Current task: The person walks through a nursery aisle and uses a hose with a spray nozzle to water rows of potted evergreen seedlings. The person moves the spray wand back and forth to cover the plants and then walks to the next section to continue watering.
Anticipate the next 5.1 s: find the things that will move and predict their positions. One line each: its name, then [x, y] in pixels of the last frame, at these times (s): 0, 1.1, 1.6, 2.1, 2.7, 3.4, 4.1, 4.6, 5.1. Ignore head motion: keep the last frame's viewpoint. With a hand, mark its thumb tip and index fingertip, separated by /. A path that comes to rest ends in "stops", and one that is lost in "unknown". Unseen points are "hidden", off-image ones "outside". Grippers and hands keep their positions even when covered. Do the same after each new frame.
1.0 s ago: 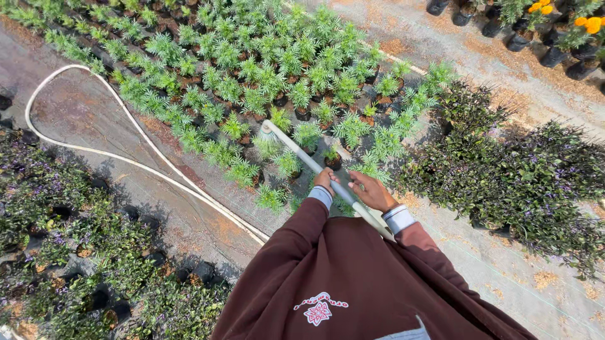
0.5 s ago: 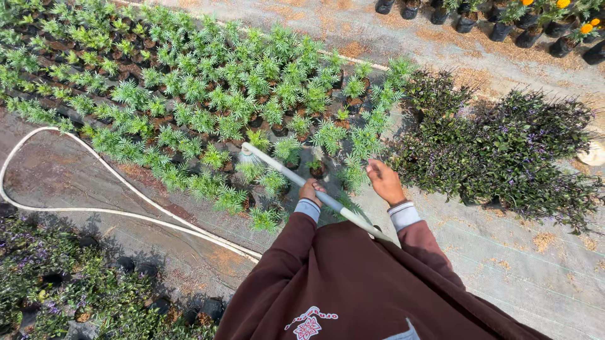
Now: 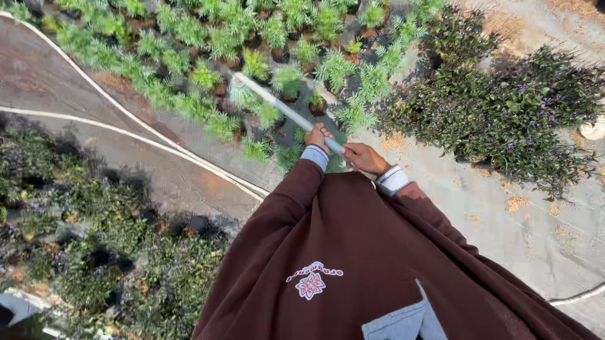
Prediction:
grey spray wand: [301, 122] [325, 204] [362, 205] [330, 177] [340, 200] [360, 202] [342, 196] [334, 150] [316, 168]
left hand: [322, 121]/[320, 127] [323, 184]/[321, 191] [367, 192]/[376, 202] [352, 201]/[351, 204] [311, 209]/[314, 209] [267, 195]/[263, 191] [154, 153]/[146, 145] [298, 213]/[301, 211] [295, 243]/[286, 247]
right hand: [342, 151]/[342, 157] [391, 201]/[388, 197] [384, 224]/[383, 227] [371, 216]/[385, 219] [367, 214]/[378, 209] [379, 221]/[391, 219] [374, 215]/[383, 212] [370, 185]/[382, 188] [362, 194]/[371, 192]

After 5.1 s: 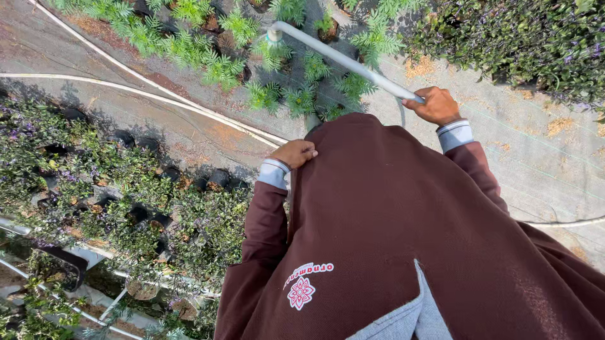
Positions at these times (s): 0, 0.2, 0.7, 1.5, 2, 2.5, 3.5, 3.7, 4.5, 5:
grey spray wand: [350, 64] [355, 64] [398, 91] [435, 77] [450, 34] [416, 69] [498, 80] [574, 112] outside [602, 109]
long cream garden hose: [203, 110] [203, 110] [203, 110] [203, 110] [203, 110] [203, 110] [203, 110] [492, 197] [555, 260] [521, 239]
left hand: [318, 154]/[307, 157] [310, 143]/[302, 145] [357, 164]/[350, 164] [388, 144]/[383, 145] [400, 152]/[399, 157] [415, 183]/[412, 185] [481, 223]/[475, 224] [532, 193]/[517, 179] outside [563, 232]/[544, 225]
right hand: [403, 105]/[411, 103] [407, 102]/[417, 99] [438, 130]/[451, 132] [468, 119]/[482, 124] [508, 86]/[516, 85] [486, 101]/[490, 95] [533, 123]/[534, 120] [601, 144]/[580, 133] outside outside

